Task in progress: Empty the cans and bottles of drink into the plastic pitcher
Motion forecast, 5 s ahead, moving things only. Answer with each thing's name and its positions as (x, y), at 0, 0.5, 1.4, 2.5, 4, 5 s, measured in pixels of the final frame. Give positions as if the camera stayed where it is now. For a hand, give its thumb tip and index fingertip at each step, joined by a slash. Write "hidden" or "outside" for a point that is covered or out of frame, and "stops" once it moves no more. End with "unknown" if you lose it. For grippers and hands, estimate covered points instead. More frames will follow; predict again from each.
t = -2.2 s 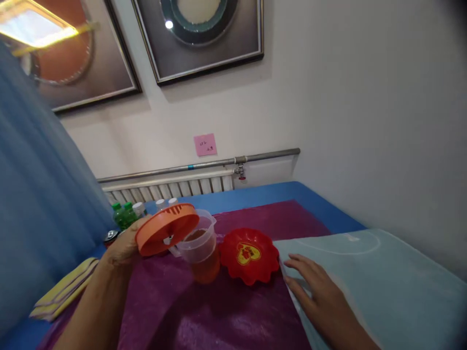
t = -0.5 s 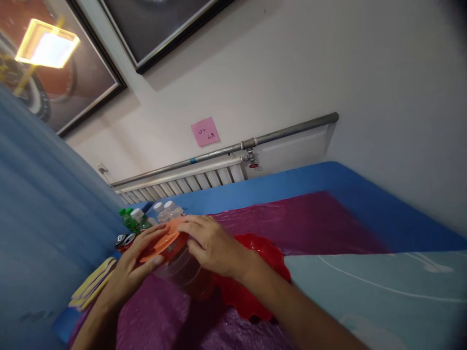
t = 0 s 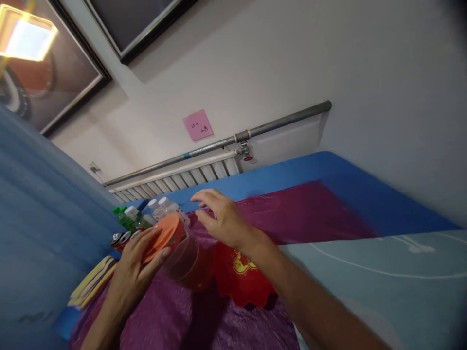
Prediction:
left hand: (169, 245)/(163, 231) (153, 248)/(158, 230) (173, 222)/(179, 209) (173, 238)/(183, 220) (162, 246)/(178, 227) (164, 240)/(176, 217)
right hand: (199, 209)/(188, 202) (206, 203)/(194, 195) (207, 206)/(194, 202) (213, 202)/(203, 203) (208, 207)/(196, 207) (184, 231)/(188, 246)

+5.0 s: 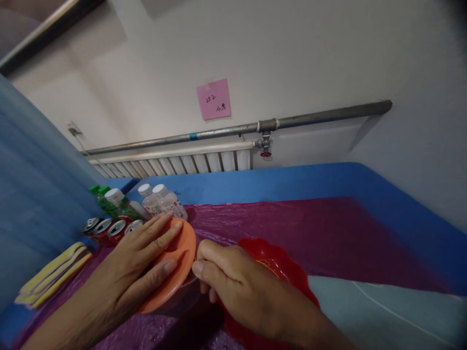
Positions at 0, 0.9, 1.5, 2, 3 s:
left hand: (157, 261)/(180, 229) (162, 266)/(175, 227) (124, 226)/(138, 207) (106, 266)/(121, 247) (129, 244)/(149, 241)
right hand: (194, 258)/(198, 286) (214, 237)/(218, 246) (223, 232)/(225, 243) (224, 246)/(223, 261) (151, 249)/(149, 259)

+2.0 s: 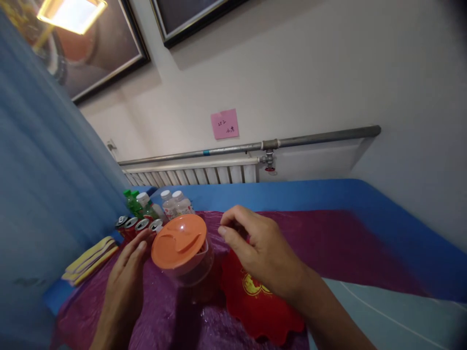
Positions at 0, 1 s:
left hand: (146, 241)/(152, 232) (158, 231)/(170, 232)
right hand: (226, 225)/(224, 232) (175, 234)/(172, 241)

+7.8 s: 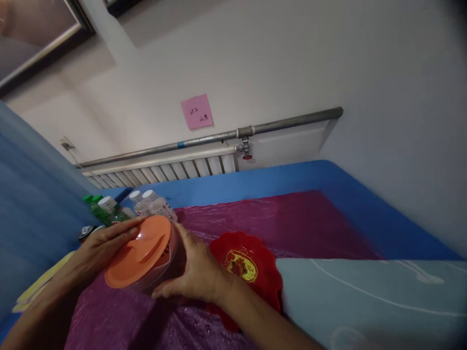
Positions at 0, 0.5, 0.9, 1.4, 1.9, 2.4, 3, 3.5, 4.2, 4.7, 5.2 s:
orange pitcher lid: (142, 249) (146, 247) (148, 245) (142, 253) (146, 251) (149, 248) (157, 249) (151, 249) (152, 247) (142, 247) (140, 246)
right hand: (150, 302)/(164, 220) (149, 300)/(163, 221) (149, 301)/(161, 222) (150, 298)/(165, 219) (151, 297)/(166, 218) (154, 294)/(164, 221) (151, 298)/(169, 221) (146, 293)/(162, 222) (153, 297)/(163, 221) (150, 294)/(159, 223) (153, 289)/(167, 222)

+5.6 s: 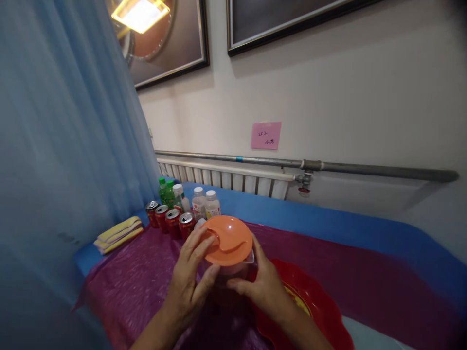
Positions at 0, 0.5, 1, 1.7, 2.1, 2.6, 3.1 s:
left hand: (211, 263)/(214, 239) (211, 264)/(215, 247) (213, 263)/(217, 247) (213, 265)/(216, 244) (185, 267)/(186, 245) (151, 243)/(168, 279) (144, 234)/(160, 270)
right hand: (227, 280)/(240, 226) (233, 285)/(240, 229) (312, 285)/(306, 266) (320, 283)/(306, 274) (314, 299)/(307, 285) outside/(348, 325) unknown

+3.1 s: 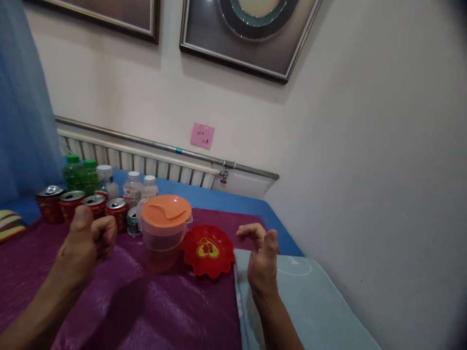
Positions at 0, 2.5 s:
green drink can: (134, 223) (173, 297)
left hand: (85, 202)/(102, 241) (161, 311)/(181, 256)
right hand: (275, 228)/(241, 236) (168, 323)/(176, 254)

